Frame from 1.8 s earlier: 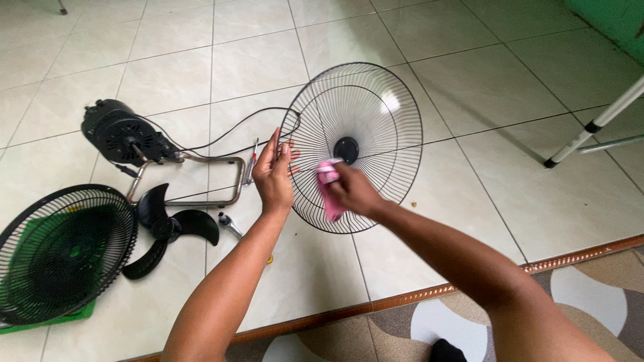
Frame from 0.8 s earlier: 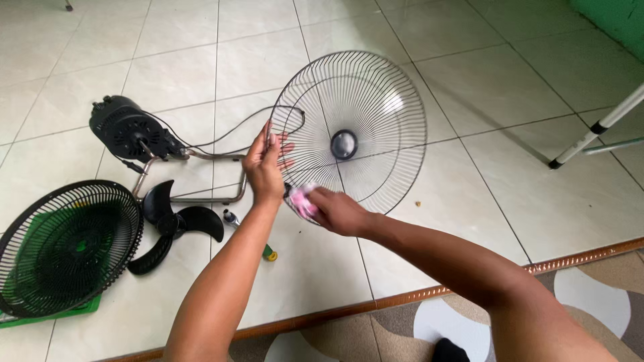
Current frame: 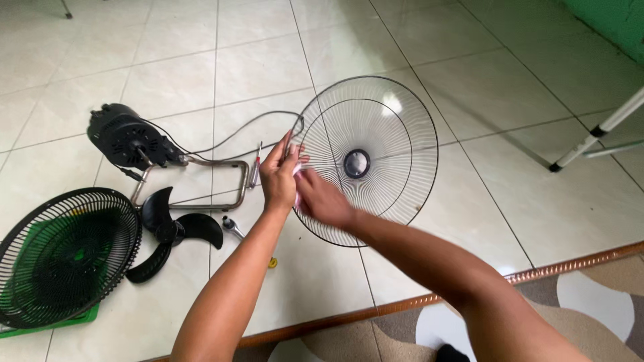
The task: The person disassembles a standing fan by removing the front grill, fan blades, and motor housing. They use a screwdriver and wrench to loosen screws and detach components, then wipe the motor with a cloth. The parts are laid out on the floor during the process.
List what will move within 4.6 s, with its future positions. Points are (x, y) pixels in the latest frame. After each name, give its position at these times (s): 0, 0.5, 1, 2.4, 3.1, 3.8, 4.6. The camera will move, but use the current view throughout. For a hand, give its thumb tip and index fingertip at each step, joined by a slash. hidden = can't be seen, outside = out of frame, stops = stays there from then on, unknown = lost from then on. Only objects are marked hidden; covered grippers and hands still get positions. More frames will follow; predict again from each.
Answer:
round wire fan grill: (359, 161) (344, 166) (350, 164) (273, 159) stops
pink cloth: (299, 188) (358, 173) (349, 165) (99, 178) (125, 201) stops
screwdriver with red and clear handle: (257, 166) (257, 166) (257, 166) (257, 166) (257, 166) (291, 168) (225, 150)
left hand: (294, 148)/(293, 132) (281, 152)/(280, 139) (301, 173)/(293, 177) (98, 146)/(89, 139) (108, 134)/(104, 119) (87, 132)/(66, 115) (96, 139)/(85, 120)
right hand: (308, 195)/(302, 172) (374, 184)/(378, 160) (361, 157)/(361, 154) (182, 160)/(183, 153) (222, 171)/(221, 157) (242, 167)/(255, 165) (145, 155)/(151, 148)

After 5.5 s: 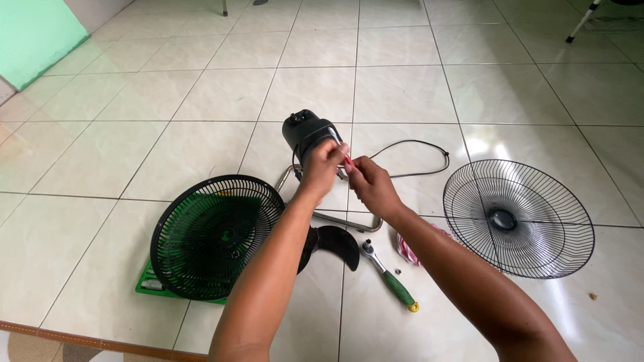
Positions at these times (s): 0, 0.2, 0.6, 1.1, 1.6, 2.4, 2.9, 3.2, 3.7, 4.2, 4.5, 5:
screwdriver with red and clear handle: (347, 161) (322, 144) (351, 163) (353, 189) (356, 183) (349, 173) (346, 165) (343, 162) (343, 159) (343, 159) (342, 161) (339, 170)
left hand: (346, 143)/(345, 152) (298, 115)/(302, 127) (346, 165)/(344, 165) (345, 185)/(345, 186) (349, 179)/(347, 172) (343, 167)/(340, 165) (312, 145)/(298, 122) (309, 150)/(302, 128) (311, 150)/(302, 130) (314, 151)/(302, 129) (312, 150)/(302, 128) (309, 153)/(303, 133)
right hand: (347, 167)/(349, 175) (351, 175)/(353, 182) (358, 167)/(359, 156) (357, 195)/(352, 183) (360, 190)/(355, 181) (356, 181)/(357, 175) (352, 170)/(347, 168) (349, 170)/(347, 169) (351, 168)/(348, 167) (352, 167)/(348, 170) (356, 162)/(347, 165) (352, 169)/(348, 169)

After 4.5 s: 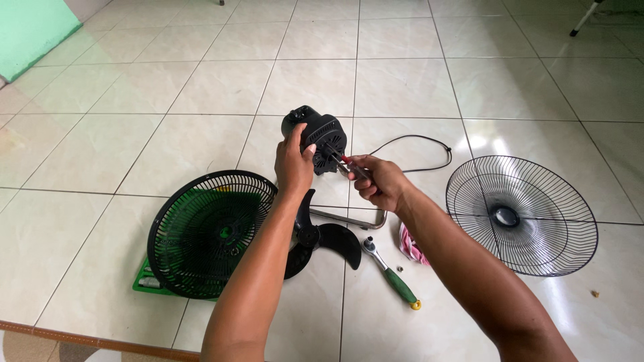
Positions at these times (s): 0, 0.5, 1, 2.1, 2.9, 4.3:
left hand: (313, 147)/(303, 124) (310, 150)/(304, 129) (314, 143)/(305, 127) (346, 158)/(343, 168) (343, 156)/(345, 155) (338, 157)/(334, 150)
right hand: (359, 159)/(349, 162) (354, 167)/(351, 166) (346, 163)/(344, 160) (345, 178)/(356, 167) (358, 168)/(360, 168) (355, 174)/(353, 173)

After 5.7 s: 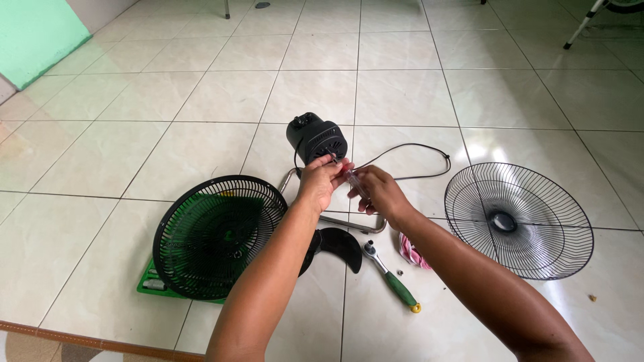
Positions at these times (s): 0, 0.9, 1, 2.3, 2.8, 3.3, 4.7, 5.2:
screwdriver with red and clear handle: (348, 173) (345, 172) (347, 172) (347, 173) (348, 172) (348, 170) (341, 138) (349, 169)
left hand: (339, 162)/(338, 154) (342, 163)/(331, 155) (339, 164)/(325, 155) (345, 161)/(344, 162) (341, 158)/(345, 162) (331, 161)/(331, 155) (324, 148)/(324, 156) (325, 151)/(327, 153)
right hand: (361, 177)/(353, 175) (358, 178)/(356, 172) (360, 180)/(353, 176) (351, 181)/(358, 168) (348, 181)/(353, 175) (353, 185)/(357, 167) (337, 159)/(339, 152) (356, 179)/(357, 170)

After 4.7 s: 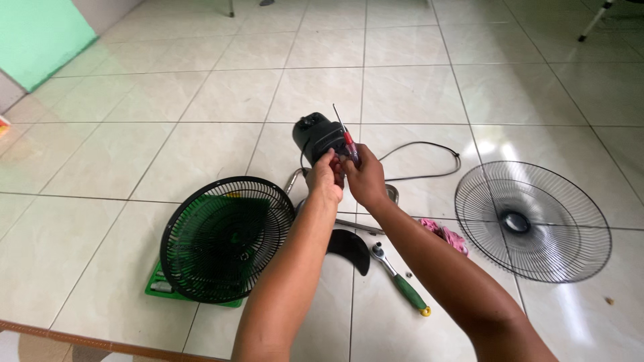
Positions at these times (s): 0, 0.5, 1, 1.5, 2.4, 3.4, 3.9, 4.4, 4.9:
screwdriver with red and clear handle: (348, 139) (357, 170) (355, 172) (350, 172) (352, 170) (372, 174) (432, 191) (490, 212) (456, 189)
small screw: hidden hidden hidden hidden hidden hidden (411, 210) (478, 219) (483, 222)
left hand: (331, 148)/(331, 157) (332, 152)/(334, 153) (333, 153)/(334, 155) (347, 155)/(341, 155) (341, 156)/(339, 153) (340, 147)/(348, 150) (407, 214)/(406, 216) (471, 222)/(469, 223) (436, 183)/(431, 178)
right hand: (344, 159)/(346, 153) (364, 180)/(364, 172) (362, 181)/(363, 174) (358, 186)/(356, 170) (363, 187)/(365, 177) (390, 193)/(383, 179) (439, 201)/(446, 200) (488, 225)/(498, 232) (460, 202)/(465, 199)

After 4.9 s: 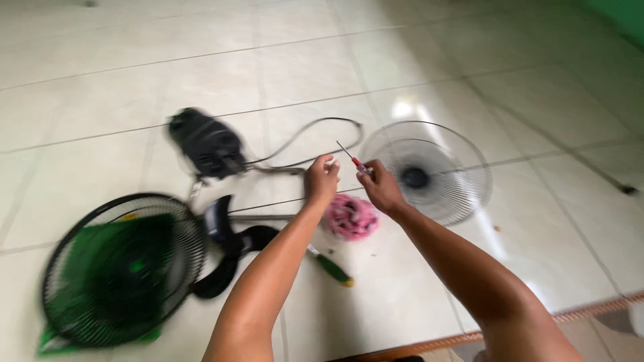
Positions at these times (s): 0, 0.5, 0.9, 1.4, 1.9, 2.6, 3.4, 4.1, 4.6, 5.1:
screwdriver with red and clear handle: (357, 163) (255, 171) (254, 176) (255, 168) (258, 167) (263, 170) (259, 164) (261, 156) stops
left hand: (338, 161)/(334, 157) (253, 165)/(250, 161) (248, 169)/(225, 154) (247, 166)/(227, 151) (245, 169)/(232, 152) (249, 170)/(233, 153) (232, 184)/(222, 185) (243, 174)/(245, 164) (250, 161)/(252, 155) (251, 161)/(253, 152)
right hand: (362, 175)/(367, 170) (261, 187)/(259, 168) (263, 188)/(260, 174) (263, 180)/(259, 168) (273, 170)/(264, 175) (277, 170)/(268, 175) (272, 167)/(275, 165) (279, 162)/(280, 161) (275, 161)/(276, 162) (281, 162)/(283, 167)

